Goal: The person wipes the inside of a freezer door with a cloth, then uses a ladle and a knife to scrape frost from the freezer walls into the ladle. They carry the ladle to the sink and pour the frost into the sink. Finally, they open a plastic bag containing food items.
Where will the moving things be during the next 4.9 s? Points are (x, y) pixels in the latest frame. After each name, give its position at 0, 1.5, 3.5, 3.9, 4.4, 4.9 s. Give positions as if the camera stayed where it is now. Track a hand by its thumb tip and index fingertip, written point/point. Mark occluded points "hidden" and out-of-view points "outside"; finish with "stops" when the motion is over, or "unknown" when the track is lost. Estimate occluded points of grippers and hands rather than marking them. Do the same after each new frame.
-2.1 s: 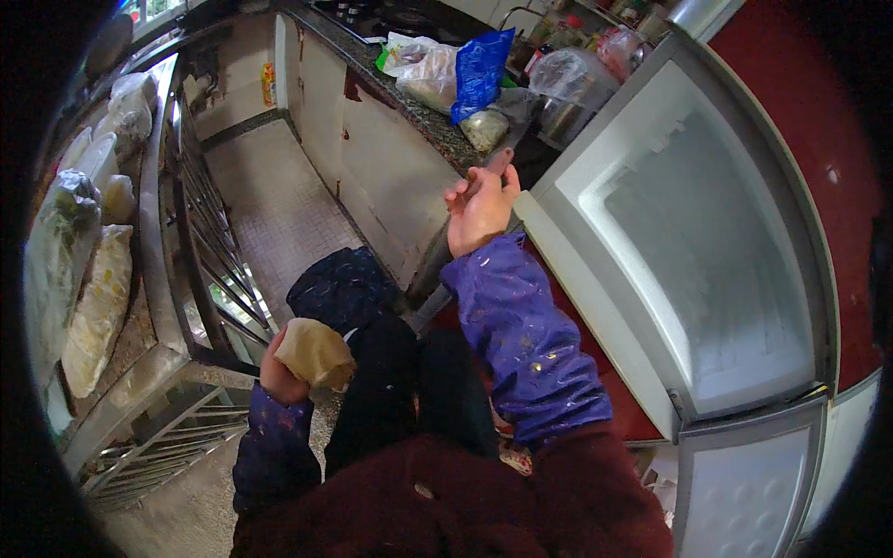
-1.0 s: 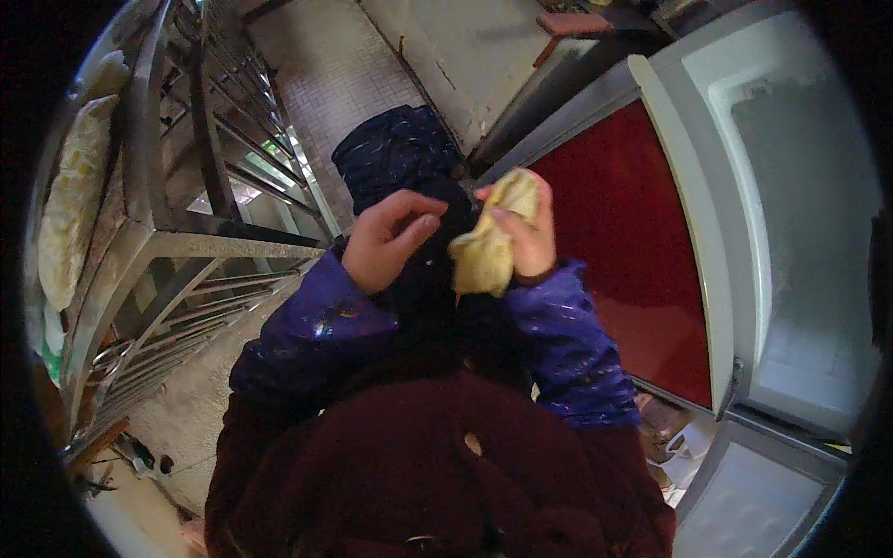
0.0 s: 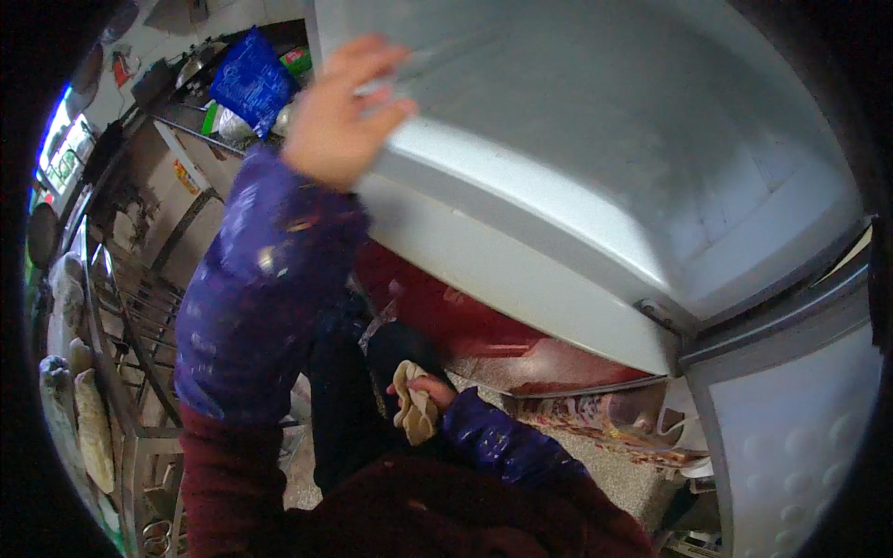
yellow cloth: (413, 402) (552, 346) (545, 354) (546, 353) (547, 352) (581, 352)
red freezer drawer with gray top edge: (502, 293) (473, 309) (495, 332) (498, 333) (494, 321) (493, 292)
left hand: (398, 95)/(398, 56) (422, 246)/(443, 236) (473, 274)/(484, 280) (471, 268)/(481, 271) (487, 130)/(505, 109) (424, 256)/(444, 204)
right hand: (410, 382)/(393, 383) (550, 354)/(560, 307) (539, 362)/(553, 317) unknown

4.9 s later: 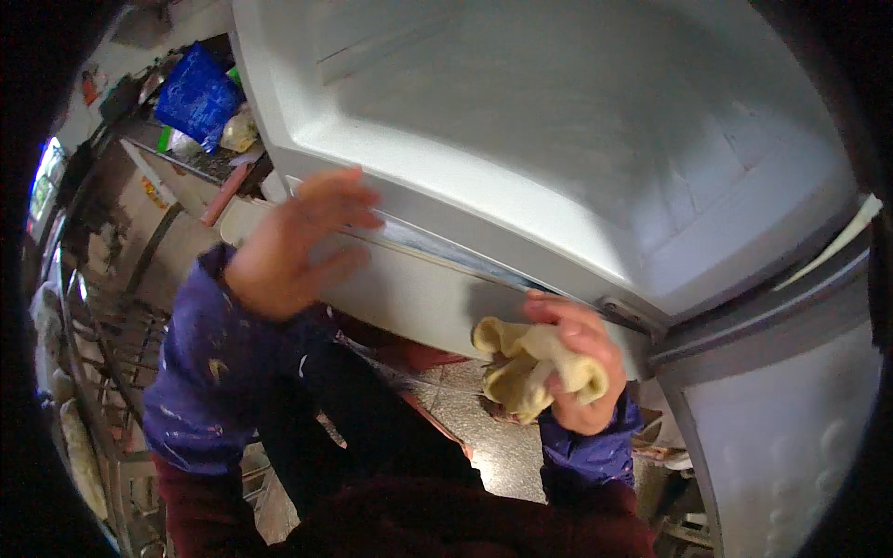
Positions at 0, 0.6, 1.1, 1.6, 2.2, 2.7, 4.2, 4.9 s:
yellow cloth: (537, 367) (647, 316) (632, 226) (621, 158) (622, 202) (573, 86) (560, 46) (625, 151)
red freezer drawer with gray top edge: (440, 300) (440, 289) (391, 267) stops
left hand: (358, 268)/(375, 209) (419, 312)/(417, 245) (415, 314)/(417, 244) (416, 319)/(418, 247) (413, 311)/(419, 234) (404, 218)/(395, 136) (397, 222)/(393, 144) (398, 230)/(396, 147)
right hand: (541, 371)/(555, 325) (665, 311)/(676, 287) (641, 193)/(647, 172) (613, 154)/(622, 155) (603, 188)/(612, 189) (549, 61)/(552, 49) (557, 50)/(557, 37) (618, 168)/(627, 154)

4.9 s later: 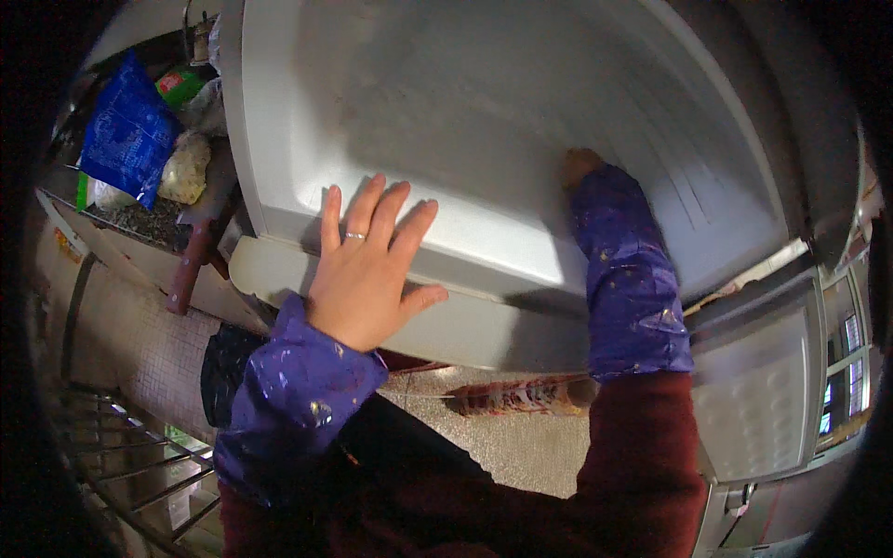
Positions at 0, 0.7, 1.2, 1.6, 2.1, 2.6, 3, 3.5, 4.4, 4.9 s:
yellow cloth: (572, 165) (487, 75) (568, 166) (569, 151) (574, 108) (569, 127) (575, 127) (451, 78) (506, 115) (521, 77)
right hand: (567, 182)/(572, 166) (493, 76)/(494, 55) (576, 160)/(576, 150) (567, 156)/(568, 144) (573, 103)/(570, 87) (567, 125)/(566, 114) (555, 121)/(556, 113) (451, 67)/(443, 53) (511, 128)/(498, 109) (514, 89)/(509, 63)

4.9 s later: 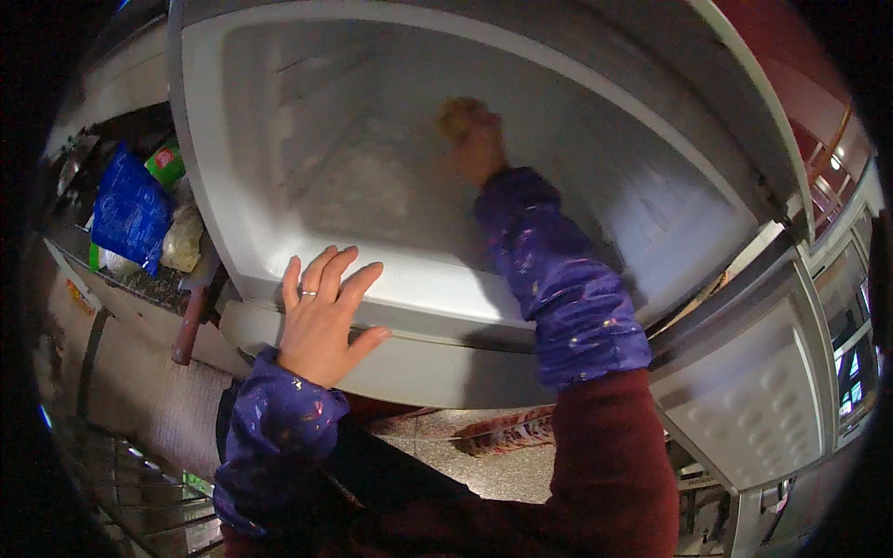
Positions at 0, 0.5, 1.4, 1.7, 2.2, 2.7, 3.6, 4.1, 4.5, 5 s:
yellow cloth: (458, 123) (502, 164) (423, 125) (429, 125) (414, 122) (407, 121) (459, 197) (473, 174) (501, 259) (378, 205)
right hand: (453, 136)/(444, 111) (504, 167)/(509, 158) (424, 136)/(419, 121) (427, 119)/(419, 110) (408, 129)/(400, 118) (405, 114)/(397, 107) (471, 211)/(454, 190) (478, 157)/(476, 141) (499, 266)/(496, 245) (399, 178)/(403, 164)

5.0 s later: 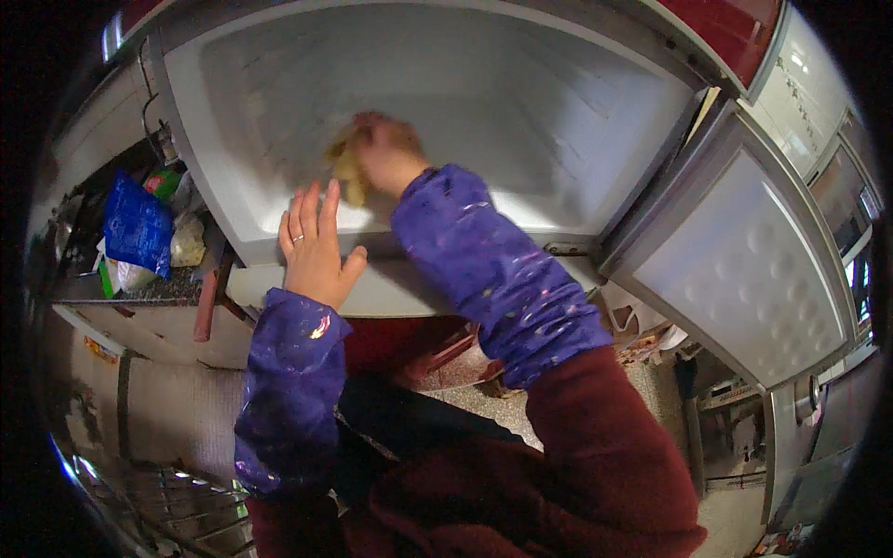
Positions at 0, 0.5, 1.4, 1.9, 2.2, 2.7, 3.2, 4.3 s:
yellow cloth: (349, 160) (475, 147) (403, 107) (421, 115) (410, 103) (439, 117) (95, 255) hidden
left hand: (352, 249)/(330, 184) (355, 258)/(335, 197) (362, 304)/(341, 260) (373, 322)/(345, 281) (344, 395)/(318, 371) (302, 421)/(292, 415) (214, 397)/(212, 395) unknown
right hand: (360, 133)/(363, 123) (466, 154)/(473, 149) (405, 78)/(410, 62) (422, 90)/(426, 74) (409, 77)/(410, 72) (447, 90)/(444, 76) (92, 196)/(91, 197) unknown

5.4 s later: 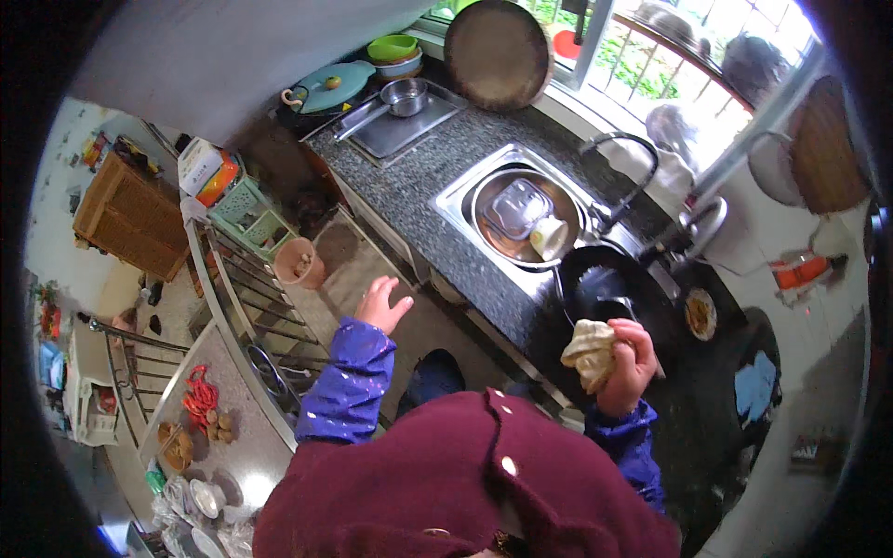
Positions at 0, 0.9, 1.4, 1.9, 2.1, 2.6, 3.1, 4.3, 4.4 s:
yellow cloth: (589, 353) (508, 228) (532, 261) (581, 348) (585, 370) (493, 415) outside hidden hidden
steel ladle: (396, 102) (396, 102) (406, 110) (435, 156) (471, 180) (410, 239) outside hidden hidden
left hand: (406, 300)/(393, 281) (394, 138)/(397, 153) (426, 144)/(426, 149) (427, 217)/(425, 220) (452, 252)/(446, 246) (412, 373)/(399, 339) outside unknown
right hand: (620, 345)/(615, 335) (534, 234)/(536, 223) (558, 269)/(560, 258) (607, 342)/(605, 331) (609, 358)/(607, 347) (507, 391)/(493, 381) (282, 556)/outside unknown

